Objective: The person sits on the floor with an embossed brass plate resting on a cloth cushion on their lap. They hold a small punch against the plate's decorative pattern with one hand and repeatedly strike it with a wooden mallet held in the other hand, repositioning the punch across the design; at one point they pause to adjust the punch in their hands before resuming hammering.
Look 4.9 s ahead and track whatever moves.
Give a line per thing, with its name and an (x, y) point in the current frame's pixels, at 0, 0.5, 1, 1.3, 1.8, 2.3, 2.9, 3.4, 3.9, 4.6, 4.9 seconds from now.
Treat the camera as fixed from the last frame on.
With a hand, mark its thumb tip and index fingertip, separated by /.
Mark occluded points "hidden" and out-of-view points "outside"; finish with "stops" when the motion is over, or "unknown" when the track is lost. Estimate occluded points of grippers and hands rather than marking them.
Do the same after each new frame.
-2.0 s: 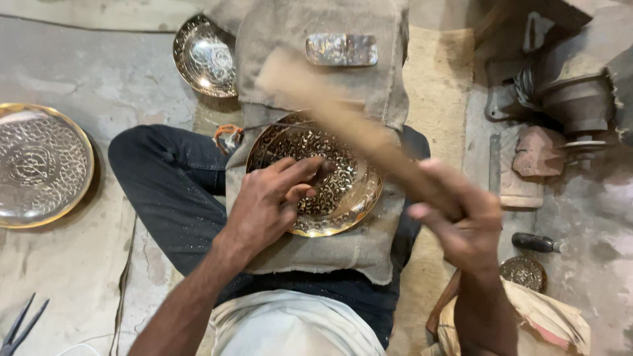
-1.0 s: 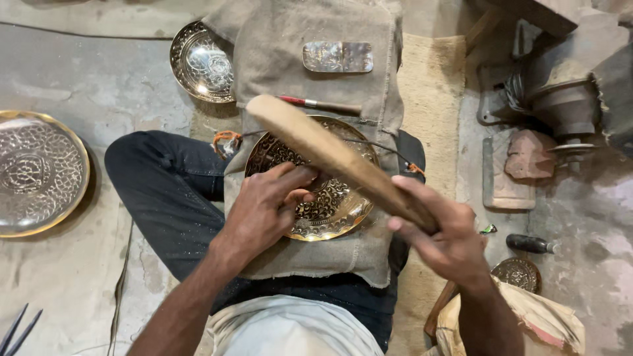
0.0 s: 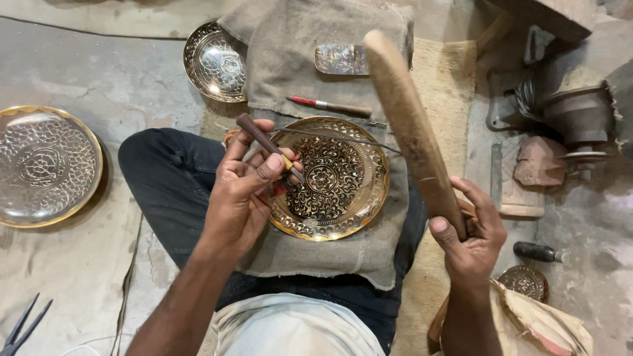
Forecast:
long wooden mallet stick: (415, 136) (389, 130) (473, 151) (442, 144) (450, 170) (408, 225) (462, 174) (489, 130) (380, 161) (348, 166) (363, 163)
small dark-handled punch: (269, 146) (321, 214) (288, 224) (286, 246) (298, 242) (300, 221) (290, 227) (311, 179) (328, 182) (322, 184) (329, 179)
left hand: (278, 158)/(270, 123) (322, 234)/(331, 200) (299, 252)/(302, 216) (304, 271)/(300, 242) (309, 268)/(306, 235) (311, 240)/(310, 208) (308, 242)/(303, 218) (315, 202)/(322, 176) (319, 196)/(334, 166) (324, 196)/(328, 181) (321, 195)/(331, 170)
right hand: (432, 219)/(458, 181) (345, 251)/(372, 204) (328, 251)/(350, 226) (338, 242)/(383, 212) (341, 236)/(385, 219) (338, 231)/(347, 223) (342, 232)/(397, 218) (406, 220)/(446, 205) (406, 234)/(433, 185) (409, 218)/(412, 177) (407, 218)/(409, 174)

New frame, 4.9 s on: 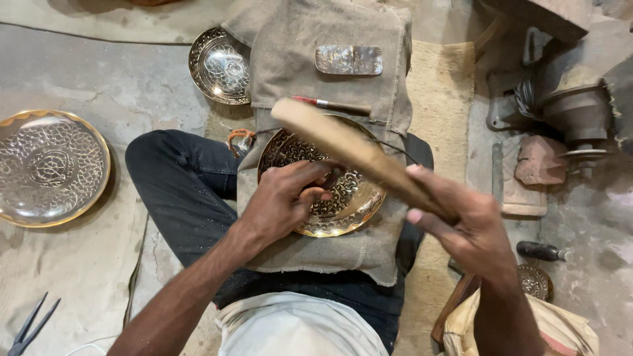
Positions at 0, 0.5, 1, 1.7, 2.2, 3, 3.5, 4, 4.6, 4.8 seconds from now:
long wooden mallet stick: (364, 161) (382, 146) (372, 183) (356, 146) (379, 123) (381, 138) (380, 141) (373, 153) (369, 163) (373, 171)
small dark-handled punch: (331, 177) (336, 177) (333, 173) (329, 168) (339, 168) (342, 168) (342, 168) (341, 170) (336, 174) (335, 178)
left hand: (324, 193)/(333, 169) (326, 195)/(335, 171) (327, 190)/(336, 180) (324, 182)/(332, 155) (324, 182)/(339, 156) (320, 181)/(344, 157) (321, 181)/(343, 153) (312, 183)/(342, 152) (319, 184)/(345, 160) (320, 189)/(344, 164)
right hand: (408, 215)/(410, 171) (414, 223)/(417, 179) (419, 237)/(423, 193) (405, 205)/(413, 164) (414, 208)/(428, 161) (415, 208)/(430, 168) (417, 206)/(429, 164) (408, 213)/(417, 171) (415, 224)/(421, 186) (417, 226)/(421, 184)

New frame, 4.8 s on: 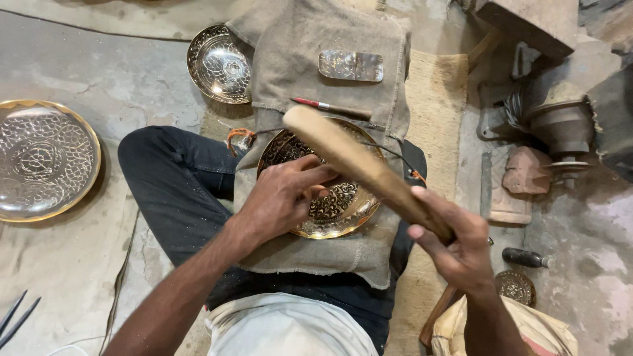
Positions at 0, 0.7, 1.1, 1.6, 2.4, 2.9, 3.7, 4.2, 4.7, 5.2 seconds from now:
long wooden mallet stick: (369, 175) (350, 156) (374, 103) (371, 124) (365, 143) (369, 151) (356, 175) (364, 154) (353, 125) (351, 144)
left hand: (316, 191)/(341, 168) (326, 185)/(335, 169) (319, 188)/(333, 158) (319, 189)/(332, 159) (319, 191)/(335, 162) (322, 194)/(340, 165) (315, 194)/(336, 177) (321, 200)/(330, 167) stops
right hand: (410, 231)/(414, 190) (411, 192)/(406, 153) (417, 189)/(427, 138) (415, 195)/(422, 153) (415, 213)/(420, 163) (417, 217)/(419, 170) (415, 232)/(418, 191) (405, 217)/(419, 167) (402, 201)/(408, 152) (404, 202)/(403, 155)

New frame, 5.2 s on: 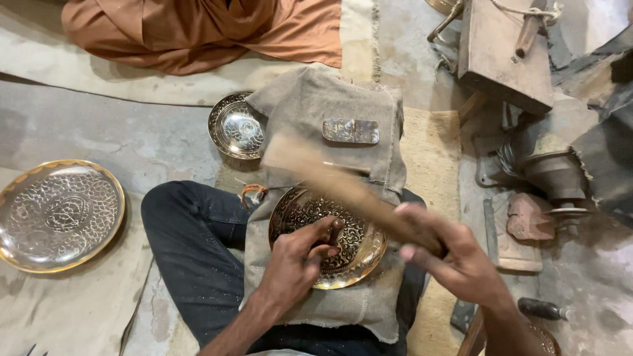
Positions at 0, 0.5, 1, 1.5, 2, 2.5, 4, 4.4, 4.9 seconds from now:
long wooden mallet stick: (354, 196) (357, 212) (359, 225) (373, 214) (376, 215) (364, 207) (377, 204) (361, 231) (368, 205)
small dark-handled punch: (334, 231) (336, 233) (334, 240) stops
left hand: (322, 248)/(336, 217) (319, 247)/(344, 216) (319, 252)/(340, 229) (325, 250)/(340, 227) (329, 250)/(343, 219) (321, 251)/(338, 220) (319, 254)/(341, 224) (331, 253)/(337, 237) (316, 255)/(337, 225)
right hand: (406, 252)/(402, 206) (413, 255)/(406, 218) (411, 265)/(403, 226) (418, 269)/(417, 228) (415, 274)/(427, 229) (414, 258)/(416, 222) (416, 269)/(420, 231) (410, 281)/(411, 240) (420, 258)/(416, 225)

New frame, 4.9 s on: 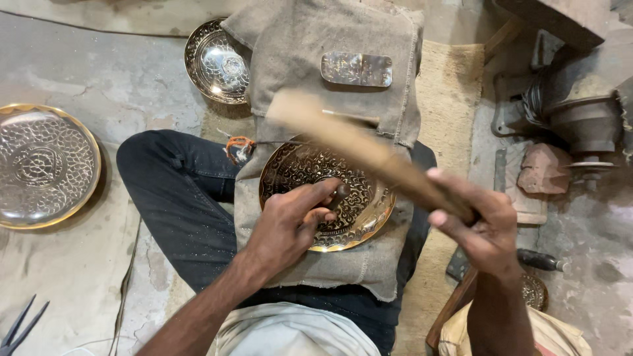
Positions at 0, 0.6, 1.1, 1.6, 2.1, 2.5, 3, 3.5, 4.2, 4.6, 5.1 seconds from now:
long wooden mallet stick: (374, 158) (386, 154) (401, 140) (411, 138) (417, 145) (431, 95) (373, 136) (354, 178) (362, 185) (391, 141) (369, 162)
small dark-handled punch: (336, 197) (339, 194) (340, 195) (344, 195) (277, 167) (271, 170) (336, 199) (321, 203) (325, 201) (336, 196) (337, 196)
left hand: (314, 213)/(338, 181) (313, 213)/(340, 181) (320, 211)/(341, 181) (320, 212)/(345, 183) (290, 185)/(275, 144) (282, 192)/(271, 149) (327, 216)/(337, 182) (327, 215)/(330, 197) (329, 212)/(331, 202) (325, 212)/(337, 183) (324, 213)/(338, 181)
right hand: (428, 218)/(428, 182) (433, 220)/(436, 179) (435, 224)/(439, 178) (438, 227)/(445, 183) (403, 226)/(423, 199) (392, 188)/(419, 173) (400, 212)/(424, 167) (407, 224)/(402, 181) (413, 231)/(407, 187) (431, 223)/(435, 177) (425, 225)/(423, 181)

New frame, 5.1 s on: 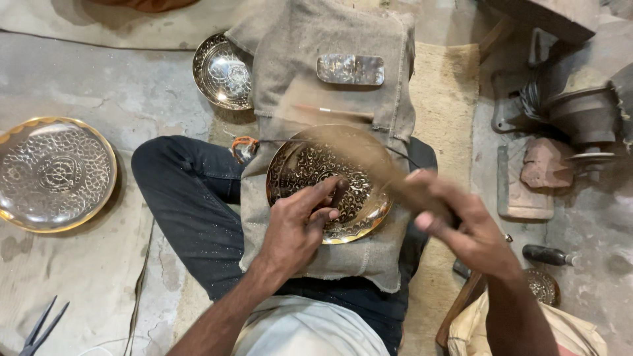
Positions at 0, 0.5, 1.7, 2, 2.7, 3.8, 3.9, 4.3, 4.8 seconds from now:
long wooden mallet stick: (368, 158) (371, 167) (357, 163) (359, 174) (343, 168) (352, 170) (376, 132) (354, 175) (358, 174)
small dark-handled punch: (338, 192) (329, 192) (327, 190) (328, 193) (325, 189) (327, 191) stops
left hand: (327, 209)/(339, 177) (325, 209)/(332, 180) (323, 209)/(324, 178) (320, 214)/(329, 182) (318, 208)/(325, 178) (316, 204)/(328, 177) (317, 207)/(325, 176) (309, 208)/(329, 180) (314, 208)/(331, 184)
right hand: (424, 217)/(420, 175) (414, 222)/(418, 177) (412, 215)/(406, 171) (409, 224)/(400, 184) (403, 203)/(401, 165) (403, 218)/(399, 178) (417, 210)/(413, 173) (406, 221)/(401, 180) (406, 224)/(401, 185)

